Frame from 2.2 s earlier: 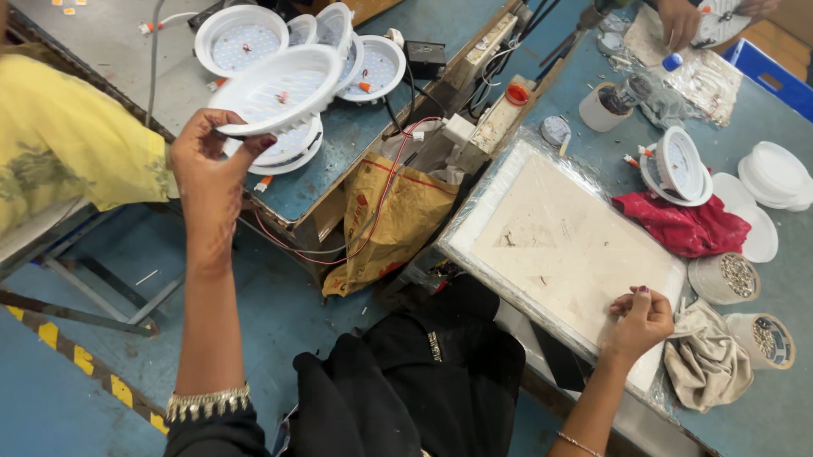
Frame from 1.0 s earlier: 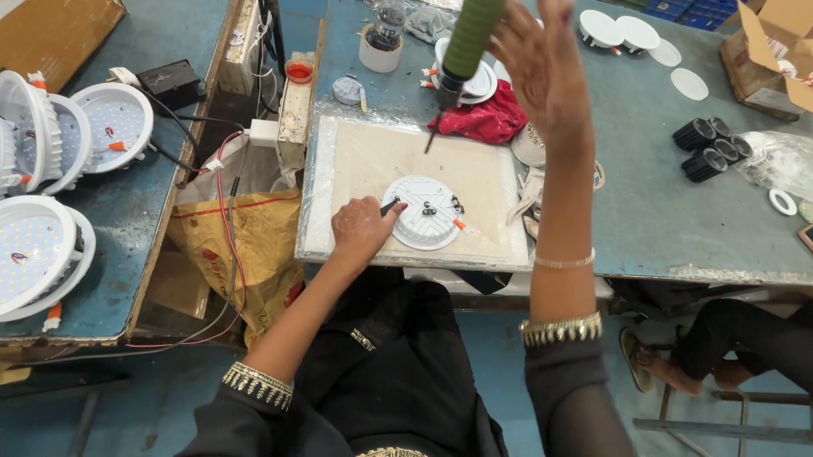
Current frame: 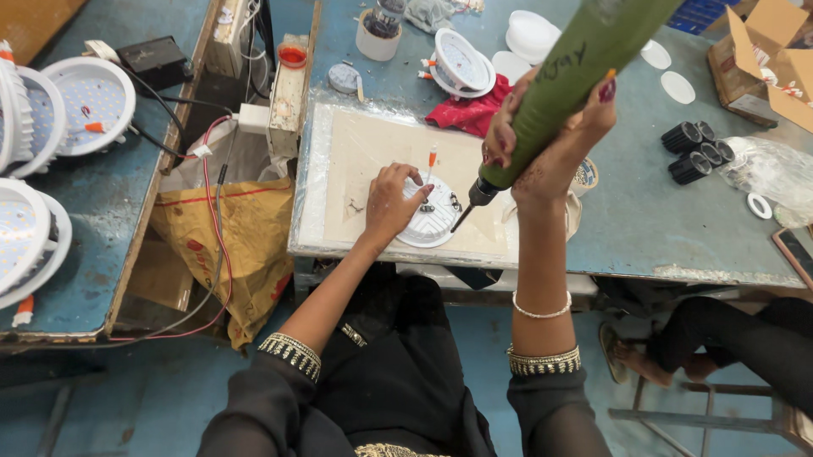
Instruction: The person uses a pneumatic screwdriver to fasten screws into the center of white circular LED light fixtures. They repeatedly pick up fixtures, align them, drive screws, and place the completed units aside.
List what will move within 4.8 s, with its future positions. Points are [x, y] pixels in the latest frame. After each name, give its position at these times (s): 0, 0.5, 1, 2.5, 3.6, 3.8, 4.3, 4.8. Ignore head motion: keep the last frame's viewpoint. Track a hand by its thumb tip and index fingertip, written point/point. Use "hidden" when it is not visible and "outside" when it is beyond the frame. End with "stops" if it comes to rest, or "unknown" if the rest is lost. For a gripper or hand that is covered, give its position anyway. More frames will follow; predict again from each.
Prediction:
green pneumatic screwdriver: [572, 76] [558, 94] [552, 99] [518, 98] [502, 88] [532, 98] [527, 98] [533, 105]
left hand: [431, 189]/[418, 184] [429, 188]/[417, 185] [428, 188]/[416, 186] [434, 187]/[422, 187] [427, 187]/[417, 185] [423, 185]/[416, 181] [423, 180]/[415, 181] [408, 174]/[414, 169]
right hand: [616, 99]/[523, 107] [581, 118]/[511, 109] [575, 118]/[509, 115] [537, 120]/[483, 110] [520, 101]/[487, 103] [556, 116]/[503, 105] [552, 116]/[498, 107] [557, 121]/[500, 108]

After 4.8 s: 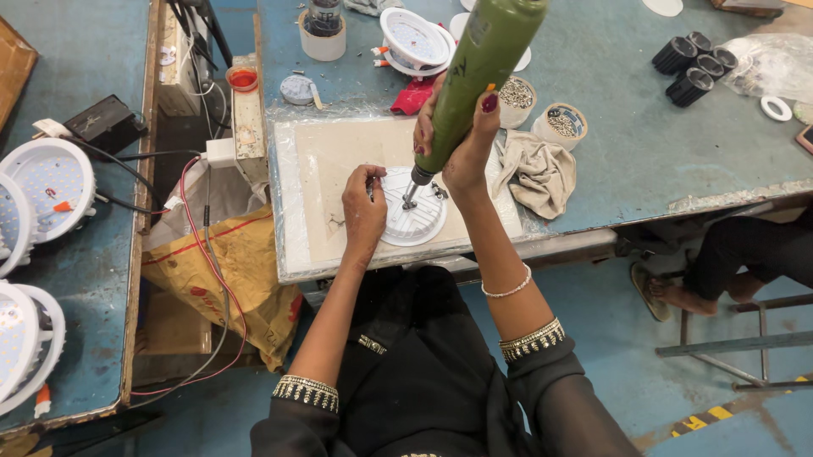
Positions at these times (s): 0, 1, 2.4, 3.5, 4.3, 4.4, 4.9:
green pneumatic screwdriver: [476, 76] [476, 77] [391, 2] [378, 8] stops
left hand: [376, 180]/[380, 173] [401, 214]/[395, 197] [386, 205]/[386, 196] [395, 208]/[389, 199] [406, 191]/[405, 189] [402, 192]/[403, 190] [409, 229]/[412, 208]
right hand: [498, 94]/[439, 93] [422, 103]/[433, 108] [416, 42]/[412, 17] [405, 212]/[404, 201] [437, 198]/[427, 188] stops

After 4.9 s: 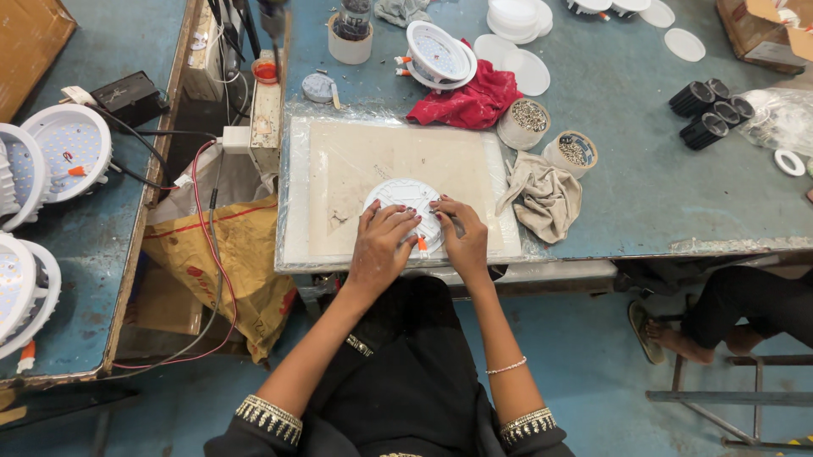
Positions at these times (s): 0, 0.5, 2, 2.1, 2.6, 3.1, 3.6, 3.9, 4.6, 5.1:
green pneumatic screwdriver: [272, 13] hidden [334, 9] [373, 36] [479, 68] [454, 71] [462, 67] [483, 67] [475, 60] [466, 55]
left hand: [413, 239]/[419, 218] [416, 255]/[418, 228] [408, 245]/[412, 227] [408, 243]/[412, 227] [408, 243]/[412, 228] [408, 242]/[412, 226] [408, 244]/[411, 229] [408, 245]/[412, 229] [407, 242]/[410, 223] [404, 252]/[409, 234]
right hand: [440, 213]/[437, 206] [439, 213]/[436, 207] outside outside [438, 97]/[446, 90] [429, 106]/[440, 93] [432, 101]/[440, 92] [452, 100]/[460, 92] [453, 107]/[462, 95] [446, 61]/[448, 58]

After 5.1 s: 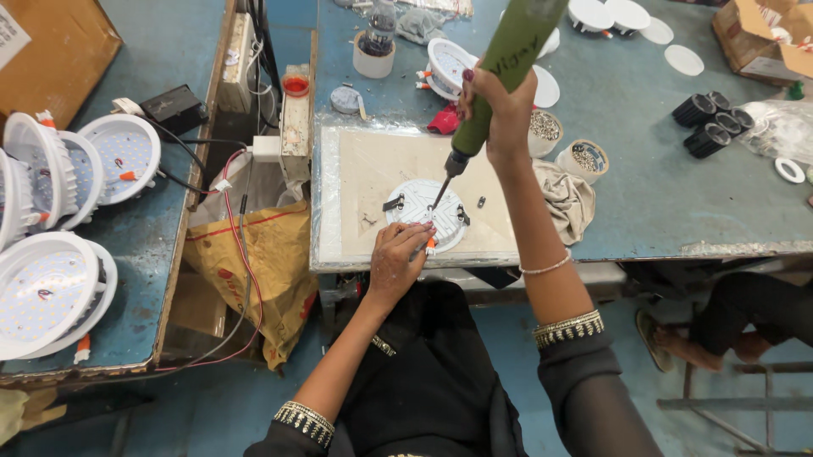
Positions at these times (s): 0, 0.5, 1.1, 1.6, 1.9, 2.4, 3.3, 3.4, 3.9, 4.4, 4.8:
green pneumatic screwdriver: [506, 66] [294, 6] stops
small black cable clamp: [481, 202] [481, 202] [497, 202] [455, 204] [430, 208] stops
left hand: [424, 248]/[430, 231] [422, 250]/[430, 233] [423, 248]/[430, 231] [423, 247]/[430, 227] [423, 245]/[429, 227] [423, 245]/[431, 227] [416, 222]/[423, 204] [420, 217]/[425, 202] [420, 213]/[425, 203] [414, 215]/[418, 204] [413, 215]/[417, 204]
right hand: [474, 73]/[475, 70] [484, 135]/[473, 113] [481, 206]/[483, 199] [461, 206]/[458, 198] [438, 212]/[435, 205] [439, 214]/[435, 208] [439, 214]/[434, 209] stops

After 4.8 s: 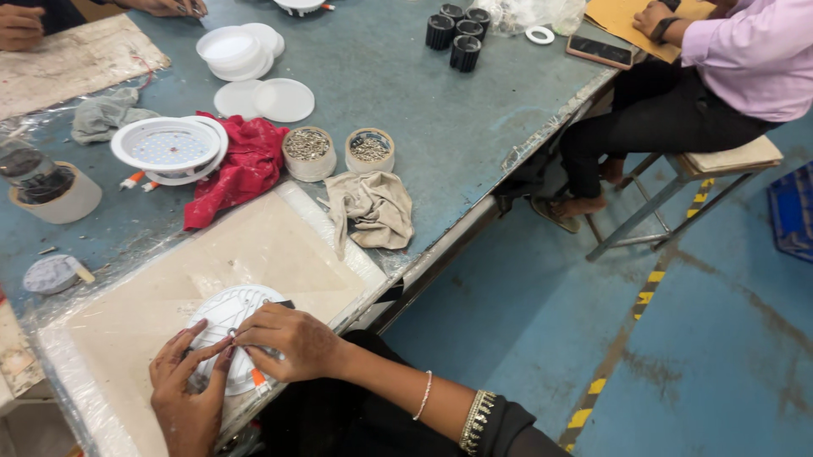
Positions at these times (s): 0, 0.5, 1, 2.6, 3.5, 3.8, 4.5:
right hand: [248, 353]/[238, 343] [253, 349]/[242, 340] [252, 347]/[240, 343] [258, 342]/[245, 338] [8, 92]/outside unknown

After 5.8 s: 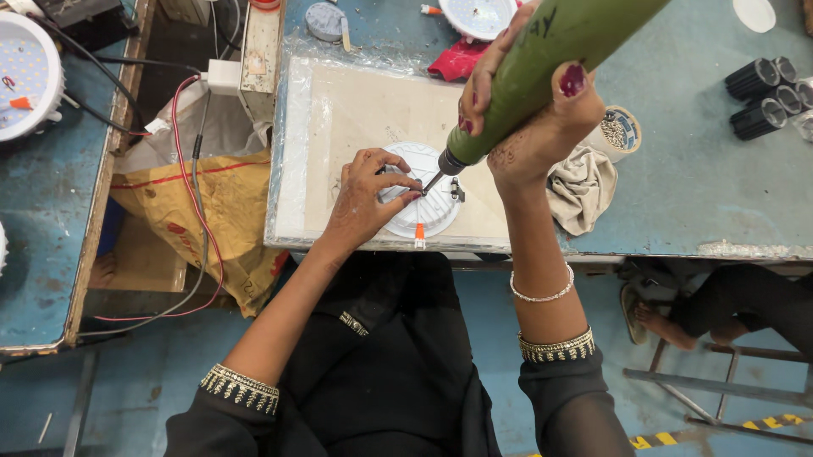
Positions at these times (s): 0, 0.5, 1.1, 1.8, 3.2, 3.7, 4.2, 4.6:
green pneumatic screwdriver: [553, 57] [532, 57] [562, 57] [570, 73] [578, 92] [554, 96] [565, 101] [574, 87]
left hand: [415, 201]/[416, 190] [415, 202]/[417, 192] [411, 206]/[412, 196] [411, 205]/[412, 195] [394, 182]/[399, 155] stops
right hand: [581, 60]/[509, 46] [548, 76]/[496, 47] [572, 73]/[506, 51] [483, 78]/[515, 75] [514, 115]/[522, 82] [561, 123]/[520, 71] [585, 129]/[527, 81] [597, 131]/[529, 91]

